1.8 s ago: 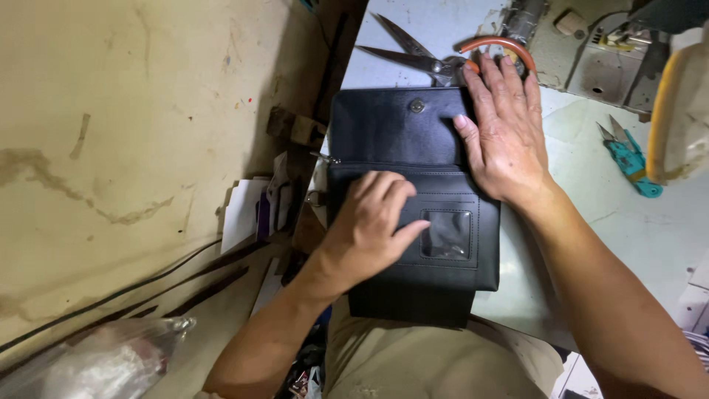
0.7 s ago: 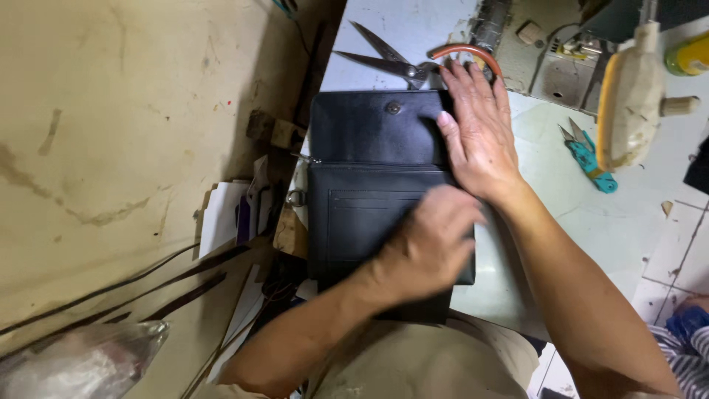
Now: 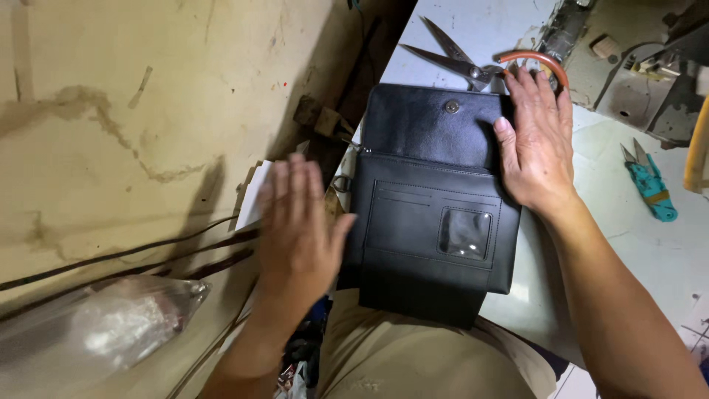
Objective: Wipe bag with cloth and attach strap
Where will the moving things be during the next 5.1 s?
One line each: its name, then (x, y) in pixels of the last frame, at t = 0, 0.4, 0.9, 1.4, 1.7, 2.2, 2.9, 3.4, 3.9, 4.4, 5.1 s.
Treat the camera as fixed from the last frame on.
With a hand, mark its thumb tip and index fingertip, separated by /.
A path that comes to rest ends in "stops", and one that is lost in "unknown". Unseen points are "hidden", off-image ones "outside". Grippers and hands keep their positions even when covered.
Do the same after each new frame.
left hand: (360, 218)/(317, 163) (524, 366)/(547, 350) (511, 294)/(517, 272) (388, 172)/(373, 129) (516, 337)/(520, 300) (481, 385)/(485, 361) (355, 280)/(383, 271) (395, 215)/(369, 204) (391, 215)/(396, 190) (419, 231)/(397, 184) (464, 261)/(455, 204)
right hand: (498, 120)/(508, 75) (499, 119)/(506, 74) (498, 121)/(507, 75) (501, 119)/(512, 74) (509, 115)/(516, 75) (510, 116)/(516, 77) (587, 239)/(574, 222) (453, 292)/(437, 255) (549, 246)/(592, 207) (438, 292)/(451, 235) (566, 238)/(558, 231)

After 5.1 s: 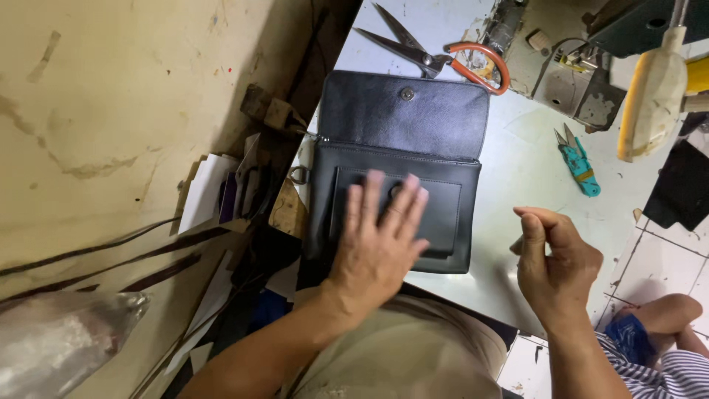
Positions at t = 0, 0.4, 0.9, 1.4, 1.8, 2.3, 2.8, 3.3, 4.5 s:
black leather flap bag: (397, 170) (396, 174) (393, 173) (400, 171) (407, 173) (409, 182) (405, 165) (370, 241) (347, 245)
teal thread snips: (577, 162) (577, 162) (577, 162) (577, 162) (577, 162) (577, 162) (577, 162) (577, 162) (618, 159)
left hand: (432, 247)/(421, 191) (439, 266)/(464, 261) (435, 252)/(460, 243) (457, 238)/(463, 181) (446, 227)/(476, 194) (343, 263)/(328, 260) (397, 208)/(357, 186) (310, 276)/(292, 219) (300, 276)/(272, 212)
right hand: (522, 218)/(515, 212) (548, 205)/(551, 179) (645, 265)/(626, 263) (566, 323)/(546, 298) (594, 304)/(597, 268) (436, 205)/(439, 155) (446, 202)/(440, 155) (435, 198)/(421, 199) (586, 180)/(583, 155)

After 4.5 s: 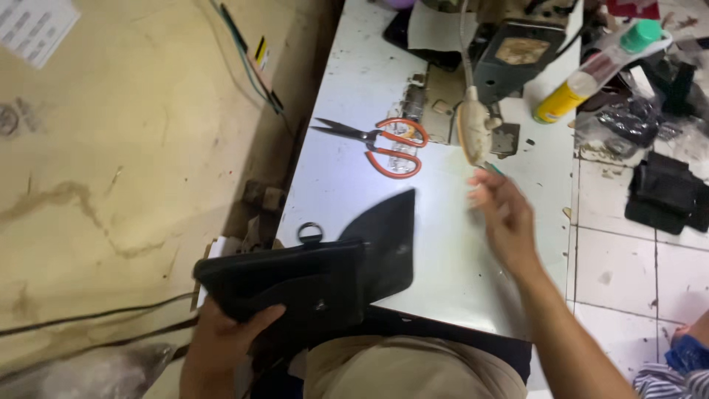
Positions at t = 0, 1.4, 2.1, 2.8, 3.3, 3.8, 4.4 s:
black leather flap bag: (316, 279) (359, 276) (360, 279) (362, 278) (364, 278) (361, 278) (359, 268)
teal thread snips: (493, 171) (416, 229) (422, 231) (430, 230) (431, 230) (457, 205) (481, 181)
left hand: (279, 308)/(255, 263) (318, 283)/(300, 259) (317, 284)/(306, 259) (321, 286)/(313, 269) (322, 287)/(312, 270) (319, 288)/(306, 270) (319, 275)/(308, 250)
right hand: (480, 191)/(475, 174) (419, 230)/(407, 245) (416, 231)/(416, 248) (419, 232)/(418, 245) (418, 231)/(419, 247) (448, 211)/(434, 223) (477, 182)/(497, 150)

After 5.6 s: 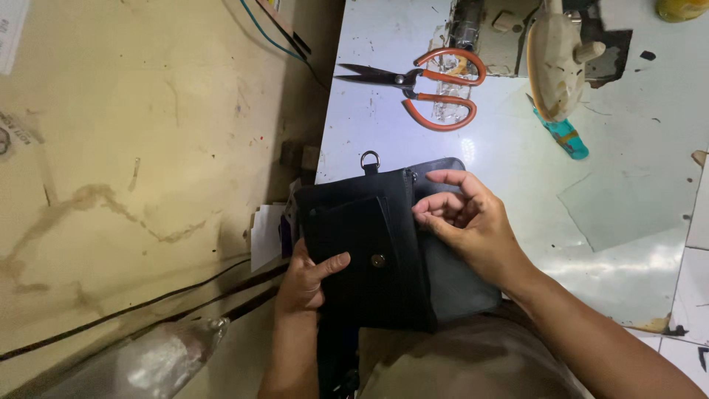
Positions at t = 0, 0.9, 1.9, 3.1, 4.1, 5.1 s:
black leather flap bag: (397, 246) (398, 250) (399, 267) (453, 235) (438, 234) (431, 235)
left hand: (347, 256)/(338, 227) (345, 261)/(336, 232) (352, 269)/(346, 237) (415, 278)/(383, 237) (400, 240)/(400, 227) (396, 236)/(396, 224)
right hand: (420, 219)/(429, 174) (467, 181)/(467, 158) (442, 263)/(432, 227) (447, 265)/(454, 239) (413, 239)/(408, 201) (426, 248)/(423, 216)

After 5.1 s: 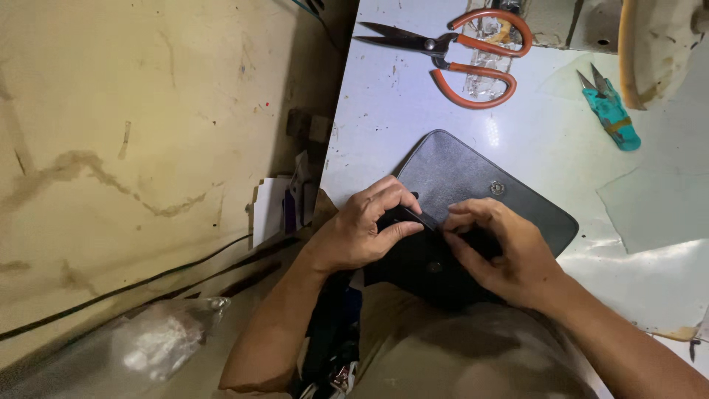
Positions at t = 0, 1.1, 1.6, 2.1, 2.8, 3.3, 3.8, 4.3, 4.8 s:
left hand: (422, 226)/(422, 212) (418, 227)/(418, 216) (419, 229)/(417, 215) (419, 225)/(421, 212) (421, 225)/(423, 213) (423, 225)/(425, 211) (420, 224)/(424, 208) (423, 224)/(431, 192) (422, 224)/(428, 193)
right hand: (451, 239)/(451, 205) (441, 224)/(440, 187) (436, 224)/(426, 185) (425, 227)/(429, 210) (436, 225)/(442, 202) (432, 226)/(437, 206) (445, 237)/(443, 226) (444, 229)/(443, 212) (444, 217)/(450, 194)

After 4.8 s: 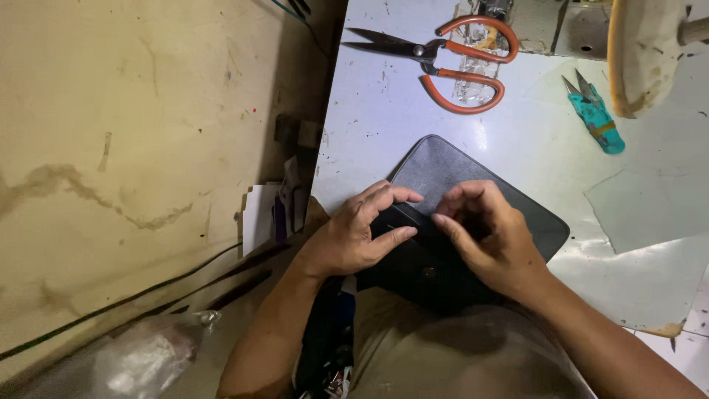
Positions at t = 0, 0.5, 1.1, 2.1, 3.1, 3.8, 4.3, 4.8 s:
black leather flap bag: (456, 225) (440, 229) (446, 233) (450, 230) (461, 231) (450, 240) stops
teal thread snips: (595, 115) (595, 115) (595, 115) (595, 115) (598, 124) (515, 243) (459, 243) (457, 242)
left hand: (414, 230)/(420, 199) (411, 231)/(415, 201) (410, 235)/(412, 189) (411, 232)/(406, 210) (425, 240)/(410, 238) (425, 225)/(420, 233) stops
right hand: (436, 222)/(442, 199) (470, 210)/(488, 191) (443, 202)/(449, 180) (474, 200)/(482, 173) (571, 146)/(612, 127) (507, 255)/(497, 232) (453, 256)/(442, 250) (449, 255)/(440, 248)

